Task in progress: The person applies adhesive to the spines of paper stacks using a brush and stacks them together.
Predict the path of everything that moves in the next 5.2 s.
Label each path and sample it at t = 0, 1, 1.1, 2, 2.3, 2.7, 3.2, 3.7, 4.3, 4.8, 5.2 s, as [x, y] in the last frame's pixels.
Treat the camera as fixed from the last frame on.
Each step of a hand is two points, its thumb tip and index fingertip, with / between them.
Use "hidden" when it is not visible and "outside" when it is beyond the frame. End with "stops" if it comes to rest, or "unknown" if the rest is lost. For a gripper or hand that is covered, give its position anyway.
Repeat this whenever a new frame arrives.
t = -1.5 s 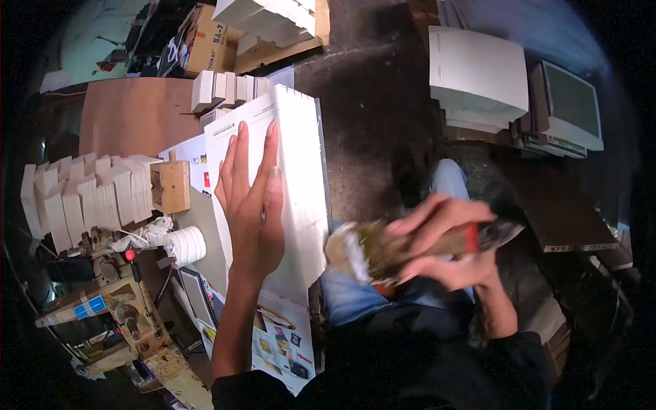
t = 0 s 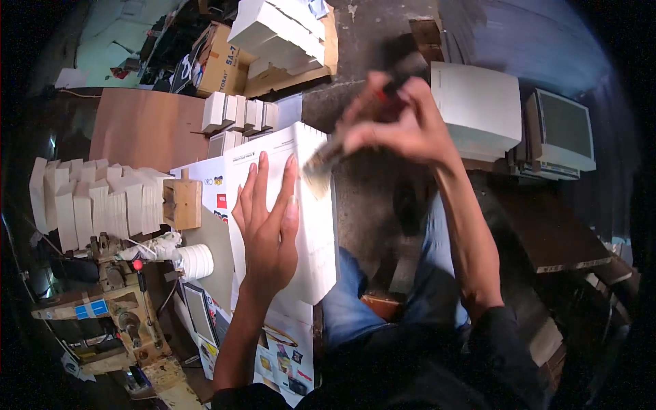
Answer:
wide glue brush: [351, 135] [399, 302] [379, 307] [415, 301] [378, 110] [171, 189] [186, 233] [178, 265] stops
grey and beige cover sheet: [221, 323] [221, 323] [221, 323] [221, 323] [221, 323] [221, 323] [221, 323] [254, 342] [243, 309] [275, 205] [283, 207]
left hand: [291, 209]/[294, 165] [293, 196]/[296, 155] [293, 195]/[294, 155] [291, 198]/[289, 158] [305, 194]/[292, 153] [317, 184]/[287, 152] [240, 309]/[229, 303] [273, 363]/[254, 360] [246, 345]/[267, 329] [254, 252]/[238, 224] [267, 255]/[243, 228]
right hand: [359, 129]/[369, 105] [376, 339]/[391, 332] [370, 335]/[383, 328] [403, 299]/[417, 292] [370, 113]/[375, 120] [128, 199]/[139, 159] [178, 247]/[173, 206] [283, 367]/[244, 348] [268, 348]/[258, 326] [298, 215]/[325, 212] [314, 216]/[347, 215]

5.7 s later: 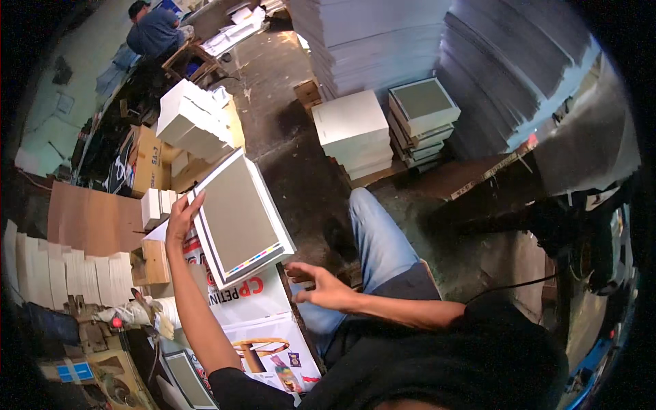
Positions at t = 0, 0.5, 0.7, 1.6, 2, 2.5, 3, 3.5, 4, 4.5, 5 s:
thick white paper stack: [238, 223] [251, 220] [246, 234] [258, 321] [276, 318] [358, 220] [409, 153] [427, 99] [424, 101] stops
grey and beige cover sheet: [240, 217] [249, 213] [242, 227] [282, 339] [326, 316] [383, 223] [411, 169] [428, 90] [424, 94] stops
left hand: [200, 195]/[205, 196] [205, 232]/[211, 231] [227, 253]/[216, 245] [269, 365]/[249, 356] [254, 363]/[191, 352] [310, 236]/[309, 198] [295, 201]/[248, 171] [245, 251]/[223, 241] [244, 253]/[222, 245] stops
right hand: [296, 299]/[287, 267] [289, 244]/[297, 219] [296, 254]/[288, 212] [288, 303]/[242, 276] [336, 290]/[287, 222] [353, 226]/[299, 133] [426, 155]/[432, 141] [441, 105]/[438, 104] [439, 111]/[434, 107] [436, 112]/[438, 118] [349, 181]/[348, 180]

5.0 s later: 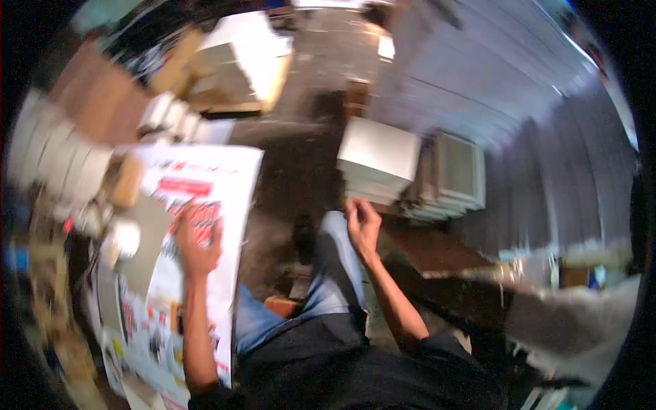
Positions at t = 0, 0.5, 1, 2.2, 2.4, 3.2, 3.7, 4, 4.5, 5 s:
grey and beige cover sheet: [109, 299] [109, 299] [132, 337] [229, 213] stops
thick white paper stack: [144, 404] [144, 404] [144, 404] [154, 383] [151, 399] [222, 353] [220, 367] [207, 394] [217, 372] [190, 377]
left hand: [216, 220]/[198, 204] [138, 291]/[115, 295] [135, 373]/[131, 367] outside outside [202, 403]/[194, 396] [200, 377]/[189, 363] [210, 409]/[190, 399] [234, 389]/[212, 387] [216, 386]/[191, 384]
right hand: [352, 209]/[352, 207] [313, 282]/[300, 280] [289, 309]/[285, 306] [154, 355]/[144, 335] [135, 388]/[134, 365] [212, 312]/[227, 305] [238, 390]/[223, 351] [210, 382]/[168, 345] [220, 369]/[177, 338] [215, 378]/[181, 352]

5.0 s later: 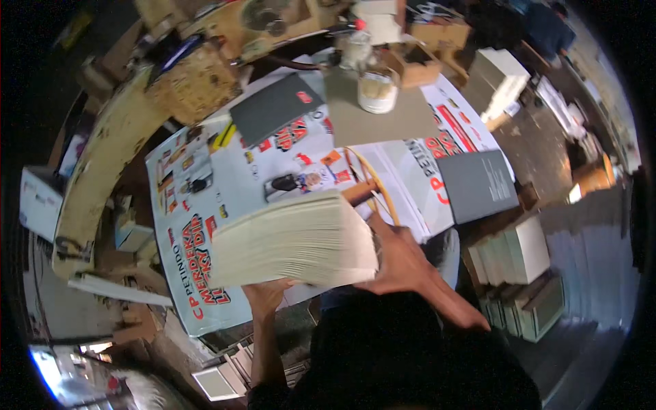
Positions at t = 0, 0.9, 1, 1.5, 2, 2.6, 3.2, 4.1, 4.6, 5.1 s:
thick white paper stack: [294, 243] [321, 217] [319, 218] [319, 227] [334, 234] [347, 211] [346, 244] [367, 238] [351, 261] [335, 240]
left hand: [291, 271]/[264, 245] [309, 260]/[226, 204] [311, 265]/[227, 199] [375, 270]/[353, 178] [369, 258]/[355, 205] [338, 260]/[300, 226] [329, 266]/[312, 247] [337, 269]/[312, 246] [332, 269]/[303, 220] [303, 277]/[264, 216]
right hand: [358, 274]/[365, 224] [377, 246]/[365, 190] [376, 247]/[365, 191] [394, 262]/[383, 188] [419, 289]/[422, 213] [370, 263]/[374, 187] [382, 253]/[389, 195] [379, 262]/[378, 238] [403, 258]/[440, 176] [393, 254]/[396, 205]

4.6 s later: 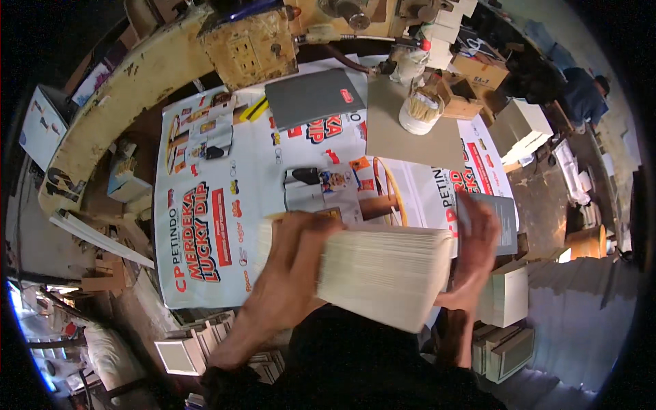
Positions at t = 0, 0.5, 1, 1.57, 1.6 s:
thick white paper stack: [364, 269] [346, 244] [363, 248] [354, 250] [354, 249]
left hand: [342, 272]/[329, 217] [307, 274]/[283, 203] [323, 263]/[288, 233] [311, 259]/[276, 233] [310, 258]/[275, 232]
right hand: [413, 275]/[464, 207] [398, 269]/[411, 223] [416, 266]/[434, 196] [407, 292]/[427, 270] [405, 289]/[423, 266]

